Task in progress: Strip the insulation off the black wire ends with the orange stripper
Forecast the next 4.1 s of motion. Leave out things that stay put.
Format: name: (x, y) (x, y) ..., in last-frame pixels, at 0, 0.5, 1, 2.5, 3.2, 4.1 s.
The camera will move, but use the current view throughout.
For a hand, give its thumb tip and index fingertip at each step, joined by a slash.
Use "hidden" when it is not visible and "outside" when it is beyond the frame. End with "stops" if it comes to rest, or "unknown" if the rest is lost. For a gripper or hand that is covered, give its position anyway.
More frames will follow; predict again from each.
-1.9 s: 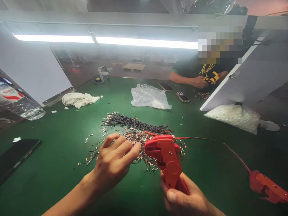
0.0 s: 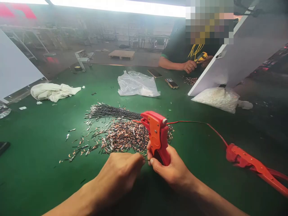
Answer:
orange wire stripper: (158, 139) (153, 143) (148, 140) (159, 147) (157, 150) (156, 150)
thin black wire: (146, 160) (147, 159) hidden (129, 139) (129, 142) (127, 143)
left hand: (139, 162)/(139, 170) (145, 165)/(136, 175) (142, 160)/(141, 170) (123, 140)/(126, 144) (123, 143)/(127, 147) (123, 143)/(125, 148)
right hand: (150, 162)/(148, 152) (153, 161)/(149, 154) (153, 155)/(148, 147) (165, 180)/(150, 170) (163, 179)/(151, 174) (159, 175)/(156, 175)

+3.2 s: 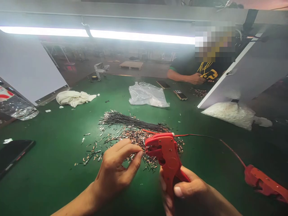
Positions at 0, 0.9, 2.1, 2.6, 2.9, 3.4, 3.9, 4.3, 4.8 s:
orange wire stripper: (170, 162) (169, 162) (170, 158) (188, 142) (186, 141) (178, 145) (175, 148) (171, 153) (169, 160)
thin black wire: (144, 151) (142, 152) hidden hidden hidden hidden (161, 166) (141, 146) (142, 147)
left hand: (138, 152)/(142, 156) (138, 151)/(141, 157) (136, 150)/(140, 154) (134, 147)/(135, 151) (144, 161)/(148, 162) (149, 168)/(153, 165) (153, 166)/(157, 168) (138, 146)/(139, 150) (139, 148)/(139, 153)
right hand: (178, 194)/(164, 187) (173, 189)/(168, 189) (187, 183)/(162, 178) (189, 164)/(175, 155) (172, 157)/(172, 151) (166, 163)/(166, 154) (164, 168)/(164, 159) (179, 187)/(165, 175) (178, 199)/(161, 190)

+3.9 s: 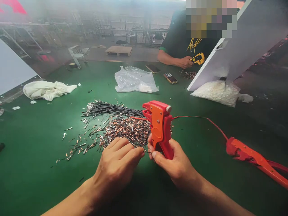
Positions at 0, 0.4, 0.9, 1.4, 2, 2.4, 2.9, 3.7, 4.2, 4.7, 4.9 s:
orange wire stripper: (160, 131) (157, 137) (155, 145) (156, 147) (157, 150) (157, 148) (158, 148) (158, 152) (156, 147) (163, 142) (181, 123)
thin black wire: (147, 152) (124, 135) (125, 135) (126, 135) hidden hidden hidden hidden (124, 135) hidden hidden
left hand: (139, 153)/(143, 154) (119, 135)/(122, 139) (121, 136)/(123, 142) (120, 138)/(124, 139) (116, 139)/(122, 137) (117, 141)/(123, 138) (116, 142)/(123, 138) (111, 140)/(123, 143) (117, 137)/(123, 138) (115, 133)/(119, 135) (122, 140)/(126, 141)
right hand: (149, 153)/(149, 144) (163, 169)/(150, 159) (163, 180)/(147, 174) (159, 179)/(149, 181) (159, 184)/(154, 185) (157, 178)/(153, 179) (157, 168)/(159, 185) (158, 174)/(149, 188) (155, 167)/(154, 190) (167, 169)/(154, 168) (165, 143)/(160, 136)

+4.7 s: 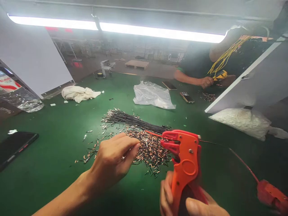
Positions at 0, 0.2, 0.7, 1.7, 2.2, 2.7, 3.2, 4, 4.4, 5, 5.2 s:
orange wire stripper: (187, 167) (208, 151) (190, 155) (174, 149) (189, 149) (187, 152) (183, 150) (176, 154) stops
thin black wire: hidden hidden hidden hidden (157, 164) (164, 172) (163, 168) hidden hidden hidden hidden
left hand: (137, 146)/(140, 149) (141, 154)/(146, 156) (153, 177)/(158, 170) (151, 178)/(151, 192) (153, 165)/(154, 170) (156, 173)/(160, 180) (155, 170)/(156, 174) (160, 182)/(165, 179) (160, 183)/(164, 183) (161, 189)/(164, 182) (160, 187)/(164, 180)
right hand: (195, 201)/(176, 196) (187, 168)/(181, 160) (170, 173)/(170, 168) (174, 166)/(172, 159) (171, 162)/(172, 157) (171, 167)/(171, 160) (173, 170)/(168, 162) (167, 178)/(163, 168) (167, 180)/(162, 169) (168, 183)/(163, 170) (168, 181)/(163, 168)

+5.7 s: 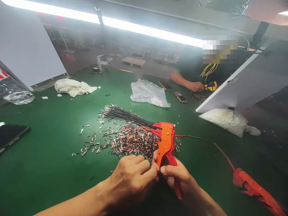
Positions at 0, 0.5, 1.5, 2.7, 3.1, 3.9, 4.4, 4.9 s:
orange wire stripper: (166, 146) (166, 147) (171, 147) (168, 146) (168, 147) (166, 152) (165, 155) (167, 157)
left hand: (155, 174)/(156, 171) (154, 171)/(155, 174) (147, 165)/(146, 175) (159, 187)/(152, 190) unknown
right hand: (162, 171)/(157, 160) (161, 173)/(157, 161) (166, 168)/(160, 160) (173, 183)/(158, 161) (171, 185)/(155, 166) unknown

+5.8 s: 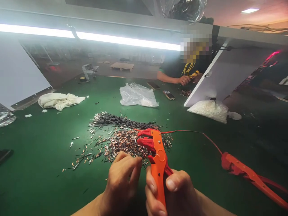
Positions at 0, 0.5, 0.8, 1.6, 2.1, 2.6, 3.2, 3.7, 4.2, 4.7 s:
orange wire stripper: (159, 157) (158, 155) (157, 154) (159, 152) (159, 156) (160, 158) (159, 158) (159, 157) (158, 157) (162, 150)
left hand: (138, 164)/(142, 170) (138, 162)/(143, 168) (138, 161)/(143, 166) (131, 156)/(136, 156) (122, 148)/(127, 146) (121, 149)/(130, 145) (124, 149)/(132, 148) (126, 148)/(130, 147) (127, 150)/(133, 149) (125, 147)/(129, 146)
right hand: (169, 186)/(155, 190) (162, 160)/(158, 191) (160, 154)/(157, 187) (161, 164)/(151, 177) (162, 176)/(152, 178) (163, 184)/(155, 185) (162, 186)/(156, 184) (160, 175)/(157, 184) (159, 169)/(156, 190) (164, 166)/(153, 170)

